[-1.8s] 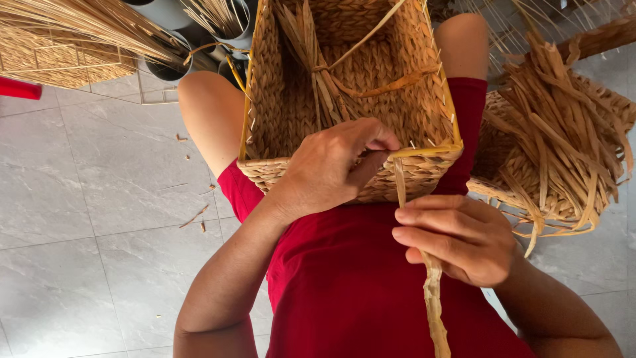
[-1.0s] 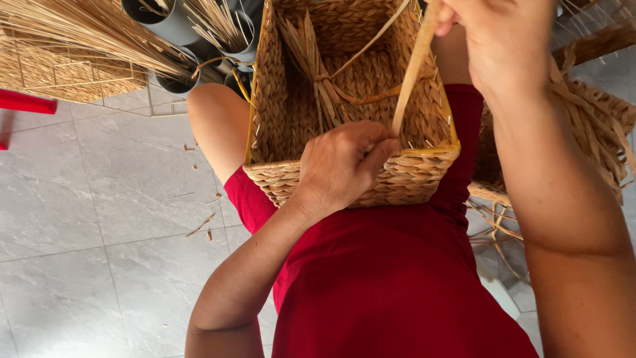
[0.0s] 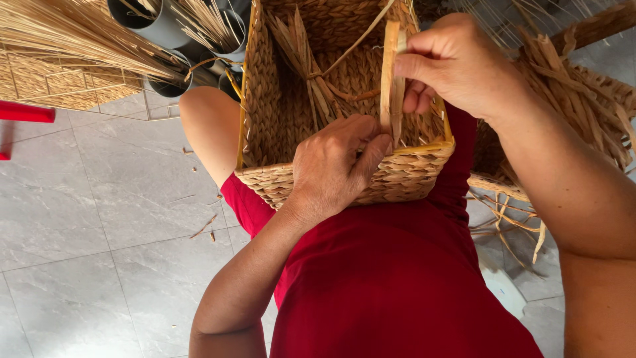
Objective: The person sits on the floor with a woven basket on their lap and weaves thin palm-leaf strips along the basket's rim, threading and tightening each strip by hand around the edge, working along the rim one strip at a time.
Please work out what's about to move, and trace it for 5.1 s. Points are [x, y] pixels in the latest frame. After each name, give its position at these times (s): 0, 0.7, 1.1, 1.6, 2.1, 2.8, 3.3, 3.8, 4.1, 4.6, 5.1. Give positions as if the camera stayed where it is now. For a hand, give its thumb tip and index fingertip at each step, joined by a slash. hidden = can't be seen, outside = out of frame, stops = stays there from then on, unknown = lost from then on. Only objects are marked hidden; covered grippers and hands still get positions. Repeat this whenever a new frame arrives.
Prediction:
thin palm-leaf strip: [393, 65] [394, 91] [384, 107] [440, 255] [522, 187] [377, 42] [451, 32] [413, 65] [408, 67] [401, 71] [392, 81]
left hand: [387, 139]/[376, 141] [391, 145]/[383, 143] [389, 142]/[377, 143] [398, 144]/[382, 146] [390, 167]/[397, 149] [396, 144]/[386, 144] [405, 159]/[413, 148] [403, 165]/[392, 148] [401, 164]/[392, 146] [401, 164]/[389, 144] [396, 166]/[384, 143]
right hand: [397, 64]/[391, 71] [422, 125]/[426, 106] [400, 181]/[412, 176] [420, 209]/[409, 196] [527, 193]/[503, 186] [361, 4]/[362, 15] outside/[456, 9] [416, 59]/[408, 71] [409, 66]/[403, 78] [401, 74]/[395, 86] [397, 96]/[392, 102]

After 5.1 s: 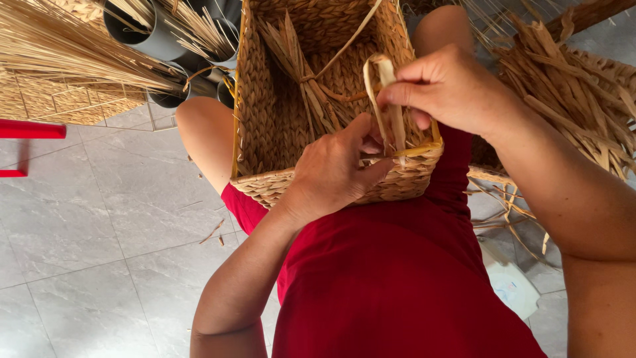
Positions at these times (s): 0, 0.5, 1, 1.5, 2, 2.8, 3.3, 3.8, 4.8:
thin palm-leaf strip: [384, 80] [403, 94] [426, 244] [520, 226] [423, 265] [372, 59] [366, 41] [399, 65] [386, 103]
left hand: [390, 164]/[377, 142] [392, 142]/[387, 143] [394, 138]/[384, 142] [384, 157]/[386, 147] [391, 157]/[398, 141] [402, 144]/[387, 144] [397, 138]/[388, 142] [395, 137]/[391, 133] [399, 136]/[387, 138]
right hand: [389, 94]/[385, 100] [406, 164]/[406, 150] [423, 188]/[408, 181] [477, 229]/[481, 217] [391, 229]/[385, 224] [418, 142]/[424, 134] [389, 93]/[368, 92] [399, 51]/[400, 61] [421, 144]/[427, 122]

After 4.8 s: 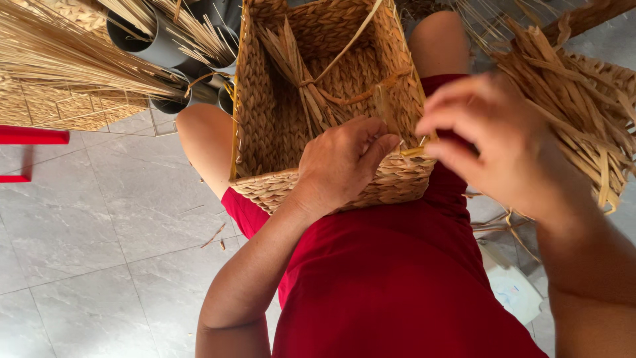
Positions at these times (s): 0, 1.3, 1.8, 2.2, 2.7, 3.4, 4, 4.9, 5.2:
thin palm-leaf strip: [384, 107] [515, 249] [418, 53] [425, 63] [416, 88] [413, 120] [439, 189] [517, 211] [489, 116]
left hand: [397, 141]/[386, 142] [394, 160]/[401, 147] [400, 157]/[392, 144] [403, 161]/[396, 147] [402, 162]/[393, 146] [401, 158]/[396, 147] [404, 148]/[393, 147] [405, 165]/[420, 146] [414, 171]/[411, 145]
right hand: [419, 148]/[424, 126] [457, 239]/[455, 224] [422, 25]/[424, 25] [443, 30]/[430, 21] [412, 67]/[405, 64] [401, 108]/[400, 106] [463, 217]/[467, 217] [482, 204]/[477, 193] [435, 111]/[427, 110]

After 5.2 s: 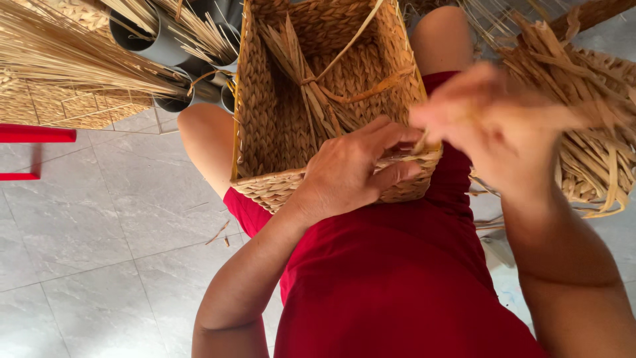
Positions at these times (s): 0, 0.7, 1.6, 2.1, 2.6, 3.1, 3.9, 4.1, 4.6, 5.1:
thin palm-leaf strip: [492, 115] [438, 87] [419, 111] [425, 156] [463, 209] [498, 194] [429, 70] [430, 72] [435, 108] [420, 112]
left hand: [416, 170]/[413, 144] [421, 157]/[409, 145] [410, 165]/[400, 148] [403, 147]/[396, 149] [405, 146]/[402, 146] [409, 152]/[406, 145] [411, 166]/[408, 144] [416, 161]/[410, 147] [413, 161]/[408, 146] [414, 161]/[406, 139]
right hand: [437, 110]/[428, 109] [450, 58]/[430, 57] [418, 105]/[403, 103] [432, 161]/[428, 144] [486, 210]/[482, 195] [474, 194]/[473, 181] [435, 64]/[442, 28] [439, 69]/[422, 61] [439, 85]/[429, 81] [419, 93]/[405, 97]

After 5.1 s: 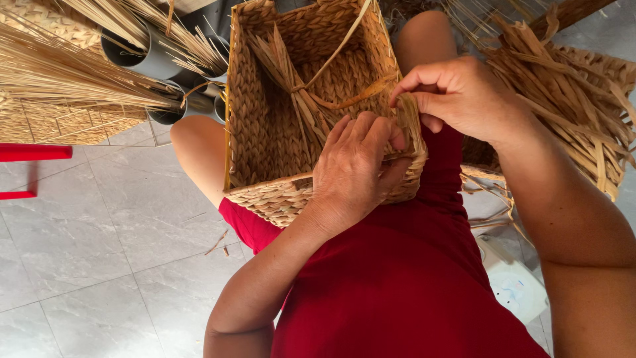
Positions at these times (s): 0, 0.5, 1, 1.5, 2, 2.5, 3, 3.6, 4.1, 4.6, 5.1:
rectangular woven basket: [322, 107] [323, 108] [322, 108] [321, 108] [322, 108] [319, 108] [322, 99] [319, 78] [310, 70] [316, 69] [312, 106]
thin palm-leaf strip: [408, 114] [409, 117] [409, 121] [491, 186] [508, 165] [435, 81] [446, 65] [444, 3] [406, 7] outside [416, 16]
left hand: [404, 162]/[395, 141] [387, 172]/[399, 147] [416, 150]/[405, 145] [413, 147]/[394, 146] [402, 149]/[397, 152] [395, 166]/[377, 159] [325, 156]/[324, 137] [228, 222]/[215, 220] [180, 150]/[177, 155] unknown
right hand: [406, 96]/[393, 100] [407, 100]/[394, 105] [446, 115]/[441, 95] [545, 204]/[539, 209] [483, 168]/[459, 173] [422, 87]/[401, 97] [420, 80]/[402, 96] [428, 23]/[406, 58] [388, 23]/[374, 55] [381, 12]/[372, 43] [400, 30]/[387, 63]

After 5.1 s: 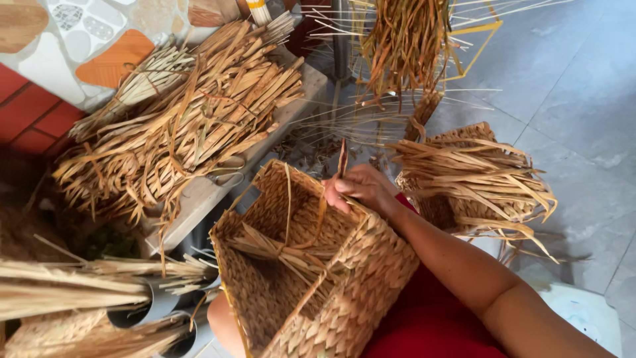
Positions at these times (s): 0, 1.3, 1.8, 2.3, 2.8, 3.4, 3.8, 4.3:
rectangular woven basket: [308, 264] [307, 298] [310, 244] [308, 226] [306, 222] [299, 225] stops
thin palm-leaf strip: [342, 171] [299, 278] [260, 257] [255, 269] [248, 274] [240, 284] [247, 289] [249, 294]
left hand: [170, 335]/[171, 338] [335, 338]/[326, 354] [252, 330]/[247, 341] [250, 313]/[248, 310] [255, 307]/[253, 300] [268, 299]/[257, 301] [273, 303]/[255, 307] [270, 306]/[256, 310]
right hand: [338, 184]/[342, 205] [326, 199]/[308, 191] [338, 166]/[357, 178] [321, 197]/[323, 200] [253, 256]/[237, 258] [235, 275]/[230, 275] [242, 279]/[239, 278] [246, 282]/[244, 283]

